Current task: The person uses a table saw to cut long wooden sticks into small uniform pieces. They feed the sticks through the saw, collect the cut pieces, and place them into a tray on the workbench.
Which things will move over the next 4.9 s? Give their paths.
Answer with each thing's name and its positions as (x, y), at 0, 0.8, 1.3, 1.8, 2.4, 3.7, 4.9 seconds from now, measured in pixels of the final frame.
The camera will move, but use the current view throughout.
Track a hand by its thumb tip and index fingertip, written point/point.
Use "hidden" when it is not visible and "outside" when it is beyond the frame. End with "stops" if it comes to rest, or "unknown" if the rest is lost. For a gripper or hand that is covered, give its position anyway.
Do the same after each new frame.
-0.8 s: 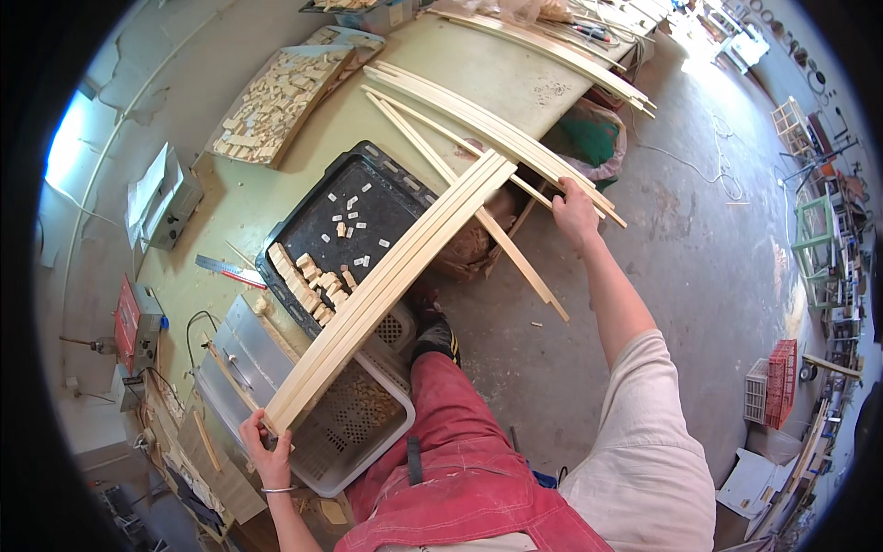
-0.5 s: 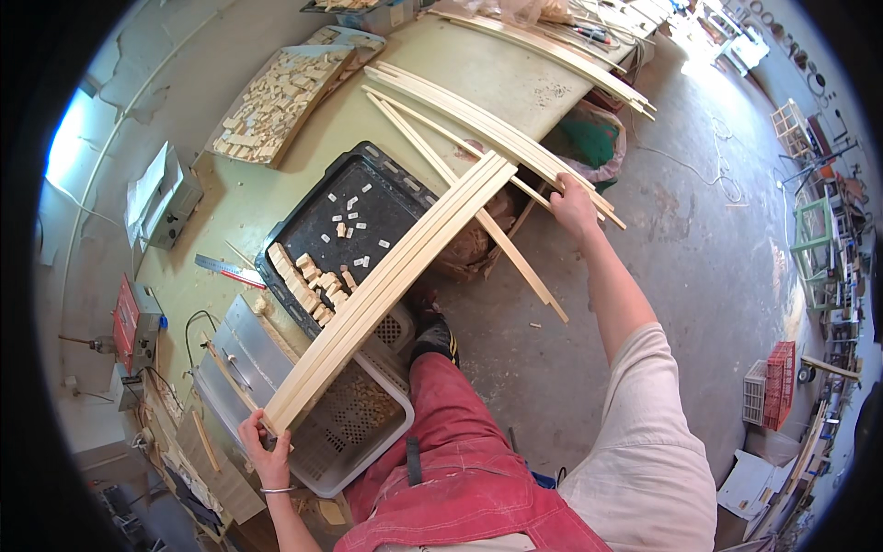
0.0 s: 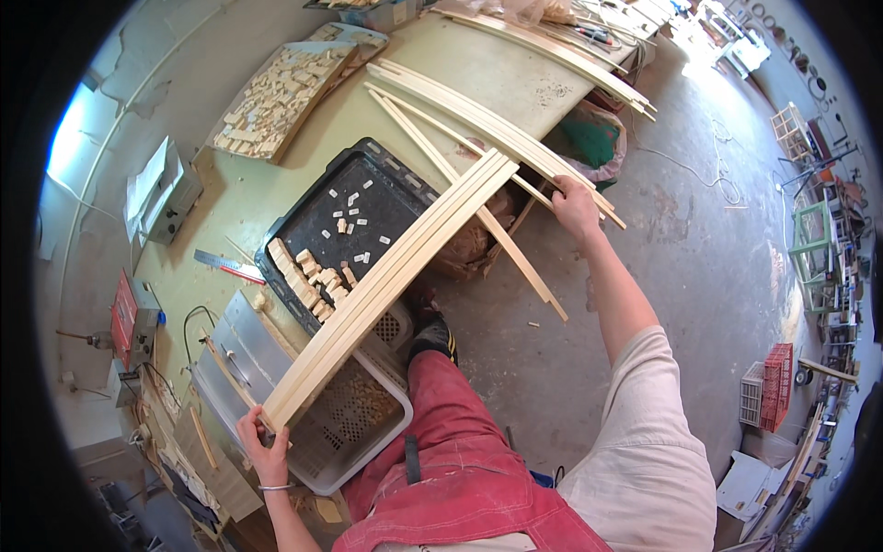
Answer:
single long wooden stick: (465, 196) (465, 196) (465, 196) (465, 196) (469, 192) (480, 151) (485, 139)
right hand: (557, 193)/(557, 178) (557, 187)/(558, 171) (559, 184)/(560, 176) (560, 178)/(561, 168) (511, 232)/(519, 227) (527, 185)/(533, 183) (524, 170)/(554, 145)

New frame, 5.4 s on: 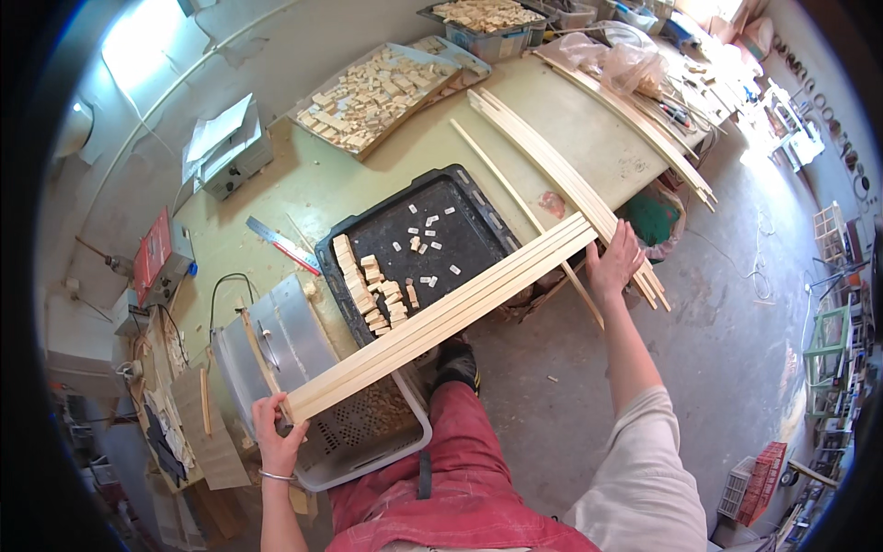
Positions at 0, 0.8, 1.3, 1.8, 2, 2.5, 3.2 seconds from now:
flat bundle of long wooden sticks: (444, 317) (435, 312) (432, 315) (426, 316) (423, 317) (415, 333) (416, 339)
left hand: (304, 427)/(283, 399) (313, 408)/(291, 384) (319, 399)/(296, 376) (318, 395)/(295, 374) (319, 394)/(296, 375) (323, 395)/(299, 372) (328, 394)/(303, 372)
right hand: (591, 245)/(622, 223) (536, 382)/(550, 346) (520, 427)/(528, 410) (548, 458)/(555, 447) (542, 426)/(547, 415) (344, 393)/(326, 373) (337, 385)/(325, 372)

